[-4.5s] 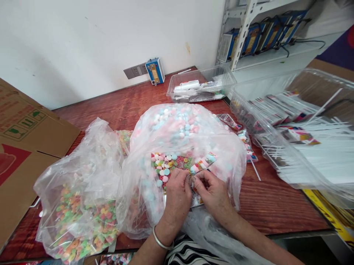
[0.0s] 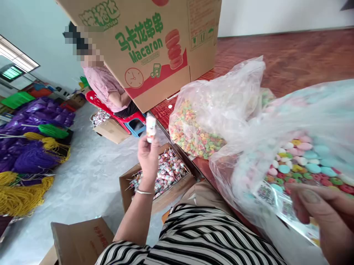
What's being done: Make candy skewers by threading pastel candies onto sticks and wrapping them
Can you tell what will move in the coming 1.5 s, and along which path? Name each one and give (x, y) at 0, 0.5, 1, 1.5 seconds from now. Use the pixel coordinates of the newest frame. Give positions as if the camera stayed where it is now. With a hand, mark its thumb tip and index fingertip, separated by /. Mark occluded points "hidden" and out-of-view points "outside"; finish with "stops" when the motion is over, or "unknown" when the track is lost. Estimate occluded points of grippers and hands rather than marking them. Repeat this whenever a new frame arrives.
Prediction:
clear printed candy wrapper: hidden hidden (314, 218) (298, 212)
left hand: (158, 142)/(154, 138) (164, 159)/(160, 153) (236, 178)/(246, 171) (310, 237)/(319, 245)

